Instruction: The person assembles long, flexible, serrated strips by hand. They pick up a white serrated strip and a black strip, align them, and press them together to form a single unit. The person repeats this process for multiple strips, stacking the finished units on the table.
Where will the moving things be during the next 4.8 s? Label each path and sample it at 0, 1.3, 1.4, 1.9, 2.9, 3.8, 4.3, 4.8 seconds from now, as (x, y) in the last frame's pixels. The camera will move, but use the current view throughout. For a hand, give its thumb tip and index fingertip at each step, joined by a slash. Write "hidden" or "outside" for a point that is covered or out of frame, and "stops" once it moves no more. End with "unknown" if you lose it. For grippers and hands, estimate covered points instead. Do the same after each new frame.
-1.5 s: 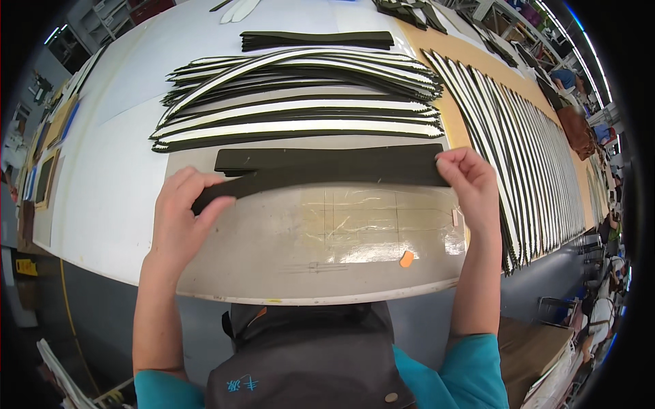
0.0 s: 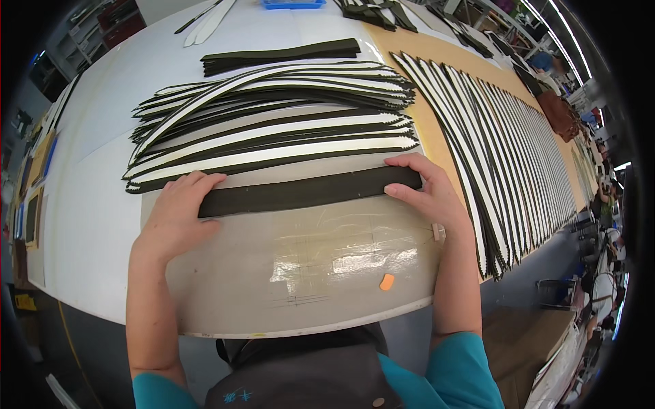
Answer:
stack of folded black strips: (310, 191) (314, 189) (314, 189) (314, 189) (297, 198) (282, 60) (286, 52) (283, 41)
pile of folded black strips: (281, 54) (281, 54) (281, 54) (281, 54) (281, 54) (287, 62) (289, 66) (282, 51)
left hand: (211, 224)/(222, 179) (215, 167)/(221, 127) (216, 167)/(225, 127) (223, 165)/(234, 130) (234, 224)/(242, 198) (223, 79)/(232, 61) (227, 75)/(238, 58) (226, 56)/(234, 45)
right hand: (389, 191)/(389, 163) (397, 146)/(396, 144) (397, 146)/(396, 144) (372, 184)/(379, 158) (400, 199)/(393, 171) (357, 66)/(348, 51) (355, 64)/(344, 49) (345, 51)/(336, 39)

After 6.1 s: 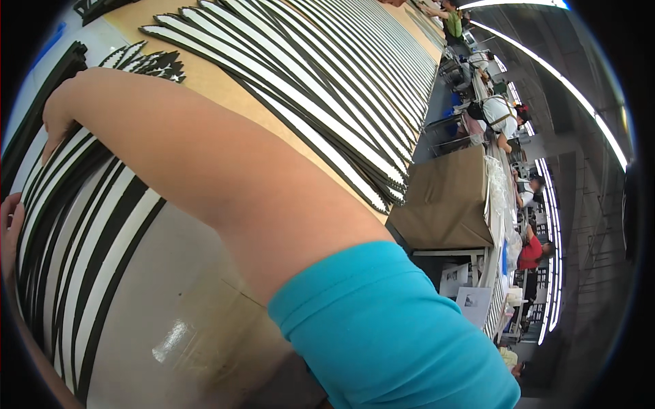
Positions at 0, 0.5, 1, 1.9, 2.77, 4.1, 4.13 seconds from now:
large bundle of black-and-white serrated strips: (61, 169) (58, 175) (67, 170) (48, 192) (45, 188) stops
right hand: (52, 170)/(60, 136) (52, 172)/(67, 145) (46, 170)/(62, 124) (55, 166)/(74, 122) (274, 247)/(272, 240) (239, 243)/(237, 235) (217, 239)/(214, 229)

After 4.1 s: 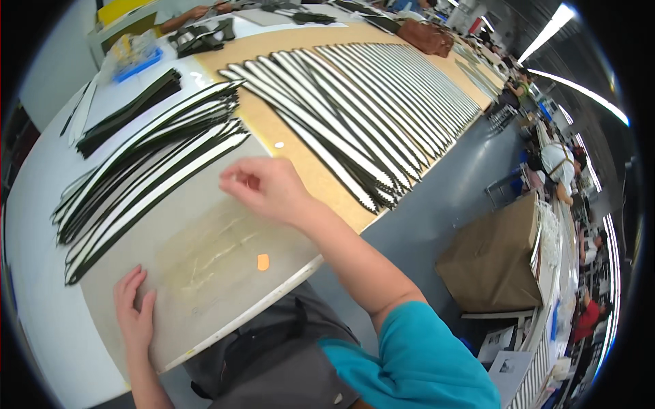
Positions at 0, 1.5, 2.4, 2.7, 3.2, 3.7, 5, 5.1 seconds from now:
black strip with white serrated lining: (147, 196) (163, 194) (163, 205) (175, 219) (176, 232) (197, 265) stops
left hand: (149, 295)/(143, 278) (164, 199)/(163, 181) (84, 261)/(82, 264) (76, 255)/(73, 263) (74, 273)/(75, 280) (88, 311)/(83, 308) (204, 268)/(205, 257) (217, 258)/(220, 246)
right hand: (231, 185)/(233, 182) (224, 183)/(227, 152) (218, 190)/(228, 171) (238, 206)/(246, 184) (255, 191)/(260, 173) (313, 215)/(311, 191) (298, 235)/(295, 206) (297, 233)/(295, 205)

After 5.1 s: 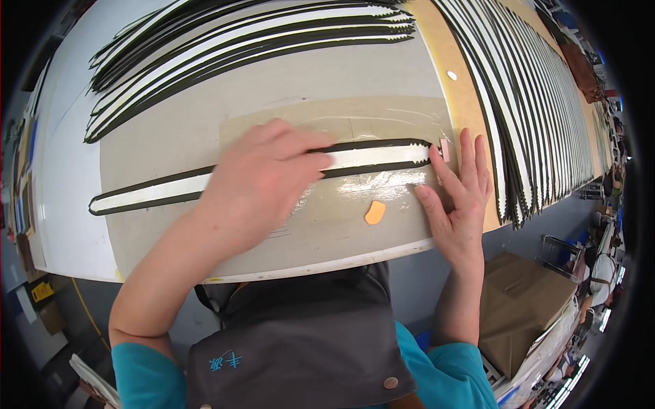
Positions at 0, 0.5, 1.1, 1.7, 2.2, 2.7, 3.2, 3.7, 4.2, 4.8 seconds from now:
black strip with white serrated lining: (266, 167) (264, 175) (259, 165) (253, 165) (219, 162) (220, 167) (220, 172) (223, 179) (213, 183) (208, 182)
left hand: (307, 174)/(320, 160) (312, 182)/(342, 162) (322, 176)/(349, 159) (337, 174)/(362, 159) (337, 177)/(338, 136) (306, 187)/(317, 152) (302, 177)/(312, 149) (296, 185)/(309, 160) (292, 188)/(300, 162) (285, 190)/(300, 164)
right hand: (415, 187)/(430, 153) (420, 186)/(432, 153) (425, 159)/(438, 139) (376, 151)/(382, 145) (382, 177)/(359, 154) (388, 190)/(355, 156) (391, 204)/(353, 163) (368, 199)/(356, 166) (353, 204)/(345, 161) (347, 206)/(336, 165)

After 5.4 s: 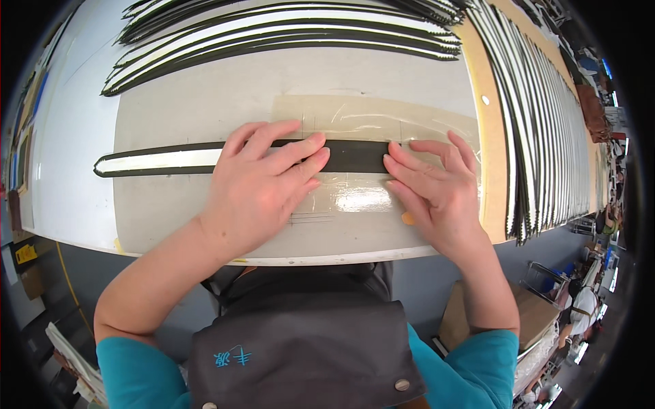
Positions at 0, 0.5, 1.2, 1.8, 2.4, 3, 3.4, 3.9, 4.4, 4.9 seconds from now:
black strip with white serrated lining: (230, 156) (228, 144) (250, 157) (230, 160) (229, 156) (213, 155) (211, 158) stops
orange tailor's chalk: (407, 218) (407, 218) (407, 218) (407, 218) (407, 218) (346, 147) (325, 138) (340, 143) (323, 172) (330, 132)
left hand: (303, 184)/(322, 155) (320, 157)/(336, 141) (304, 173)/(326, 153) (295, 175)/(310, 155) (292, 168)/(312, 151) (292, 169)/(317, 155) (299, 174)/(321, 156) stops
right hand: (396, 188)/(391, 156) (394, 173)/(396, 149) (386, 194)/(386, 162) (393, 188)/(391, 162) (429, 202)/(435, 176) (360, 145)/(371, 144) (339, 127)/(346, 128) (354, 135)/(362, 135) (340, 160)/(347, 164) (349, 123)/(354, 121)

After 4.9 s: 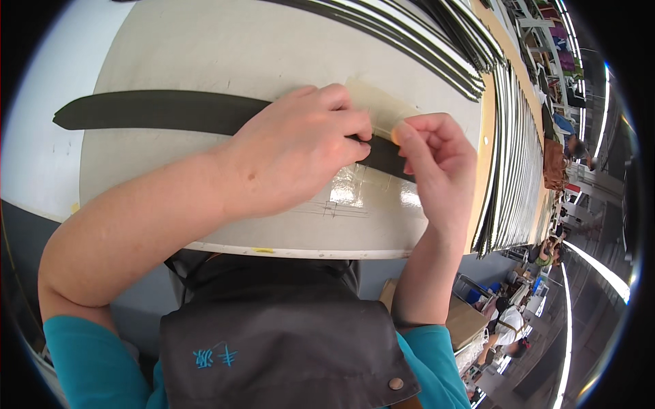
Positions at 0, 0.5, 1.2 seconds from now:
orange tailor's chalk: (396, 135) (378, 138) (377, 169)
right hand: (399, 129)/(402, 129) (383, 131)/(383, 132) (380, 160)/(385, 163)

